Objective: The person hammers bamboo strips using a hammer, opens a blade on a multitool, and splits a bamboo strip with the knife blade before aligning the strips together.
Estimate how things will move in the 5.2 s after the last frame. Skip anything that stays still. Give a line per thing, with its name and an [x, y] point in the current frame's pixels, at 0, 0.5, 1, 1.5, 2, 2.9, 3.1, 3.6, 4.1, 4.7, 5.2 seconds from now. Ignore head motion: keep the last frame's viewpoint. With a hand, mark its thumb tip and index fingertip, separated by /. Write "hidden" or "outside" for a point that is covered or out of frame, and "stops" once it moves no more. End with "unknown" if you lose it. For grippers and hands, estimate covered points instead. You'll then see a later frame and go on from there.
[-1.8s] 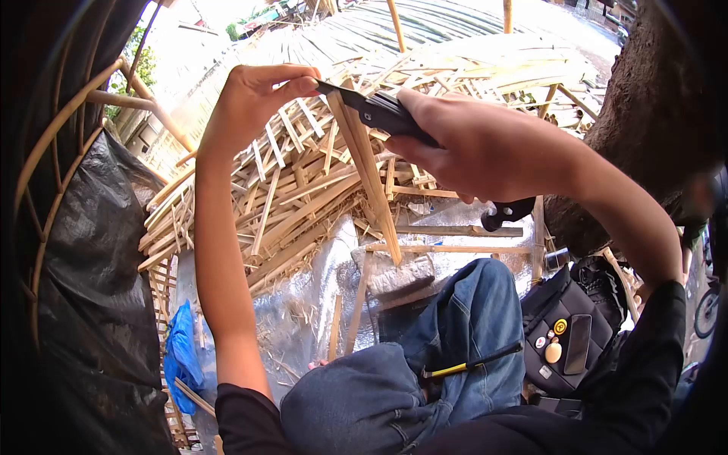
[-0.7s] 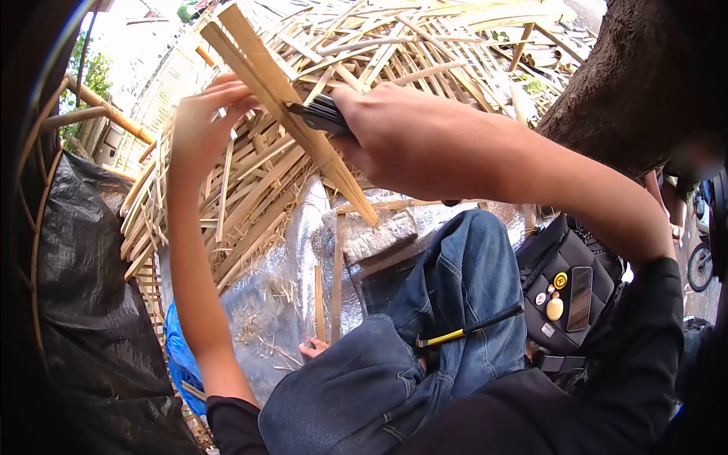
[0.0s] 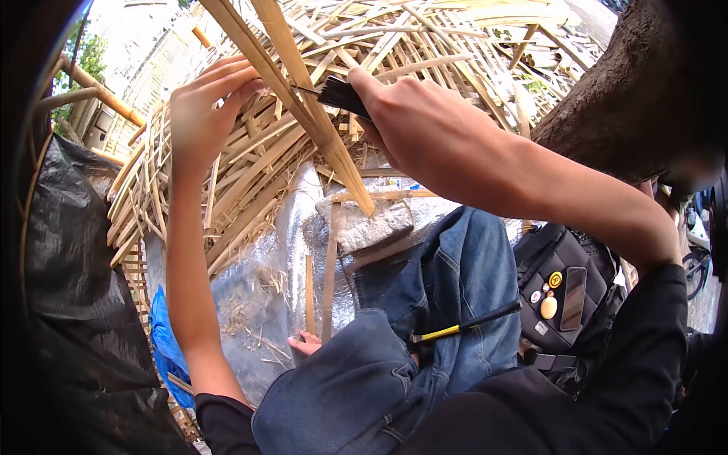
black multitool with knife blade: [345, 98] [342, 131] [407, 115] [422, 123] [398, 128] [369, 119] [360, 112] [369, 102] [372, 151] [357, 178] [363, 203]
pale bamboo strip: [309, 102] [273, 102] [353, 92] [388, 108] [365, 116] [291, 148] [305, 127] [307, 102] [302, 109] [301, 121] [295, 131]
thin split bamboo strip: hidden hidden hidden hidden hidden hidden hidden hidden [251, 111] [258, 132] [258, 145]
left hand: [252, 82]/[261, 69] [148, 54]/outside unknown
right hand: [384, 114]/[375, 97] [351, 156]/[363, 139] [409, 148]/[410, 132] [419, 153]/[432, 135] [408, 148]/[425, 135] [353, 151]/[394, 139] [348, 138]/[374, 127] [347, 128]/[374, 106] [344, 172]/[378, 173] [356, 193]/[371, 185] [361, 214]/[371, 208]

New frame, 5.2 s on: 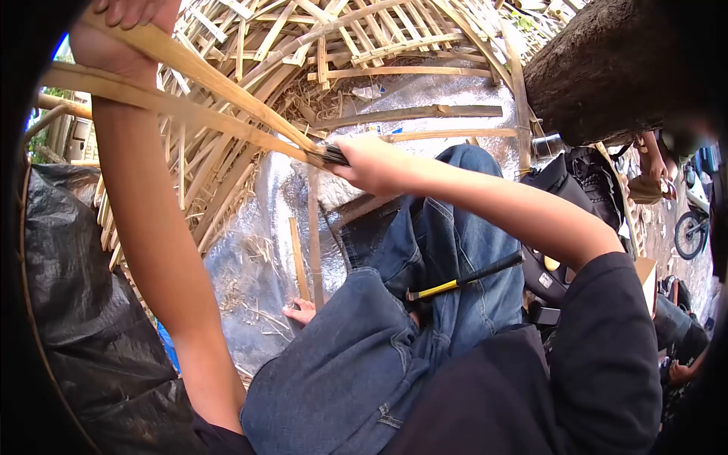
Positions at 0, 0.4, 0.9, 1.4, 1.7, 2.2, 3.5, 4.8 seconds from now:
black multitool with knife blade: [333, 156] [350, 168] [353, 169] [405, 108] [494, 125] [483, 128] stops
pale bamboo strip: [222, 88] [261, 98] [224, 97] [203, 333] [214, 342] [216, 282] [250, 276] [250, 276]
thin split bamboo strip: [193, 114] [232, 150] [278, 302] [278, 302] [278, 302] [278, 302] [377, 160] [393, 158]
brown flat bamboo strip: [315, 237] [315, 237] [315, 237] [315, 237] [315, 237] [315, 237] [315, 237] [324, 253]
right hand: [334, 168]/[345, 160] [360, 175]/[363, 163] [363, 173]/[372, 161] [411, 124]/[404, 113] [489, 140]/[494, 126] [309, 261]/[287, 260] [414, 154]/[430, 160] [427, 150]/[444, 154]

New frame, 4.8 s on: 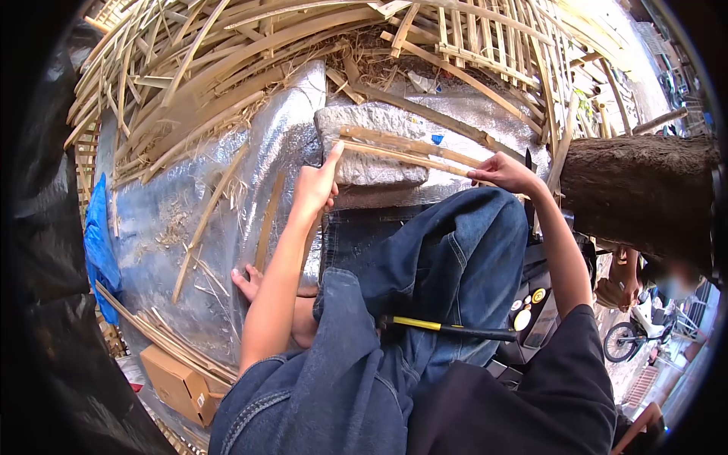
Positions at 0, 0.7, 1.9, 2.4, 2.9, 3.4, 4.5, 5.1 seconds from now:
thin split bamboo strip: [432, 165] [432, 167] [449, 175] [425, 170] [449, 174] [461, 180] [420, 179] hidden
brown flat bamboo strip: [313, 233] [314, 230] [323, 220] hidden hidden hidden hidden hidden
left hand: [342, 145]/[332, 193] [345, 142]/[326, 164] [344, 139]/[327, 161] [343, 143]/[324, 164] [342, 142]/[324, 164] [342, 140]/[326, 161] [338, 150]/[319, 166] [324, 146]/[318, 147]
right hand: [468, 174]/[477, 185] [472, 185]/[485, 186] [477, 183]/[480, 185] [497, 177]/[500, 171] [436, 334]/[438, 321] [502, 200]/[502, 186] [508, 208]/[504, 200] [500, 209]/[501, 199]

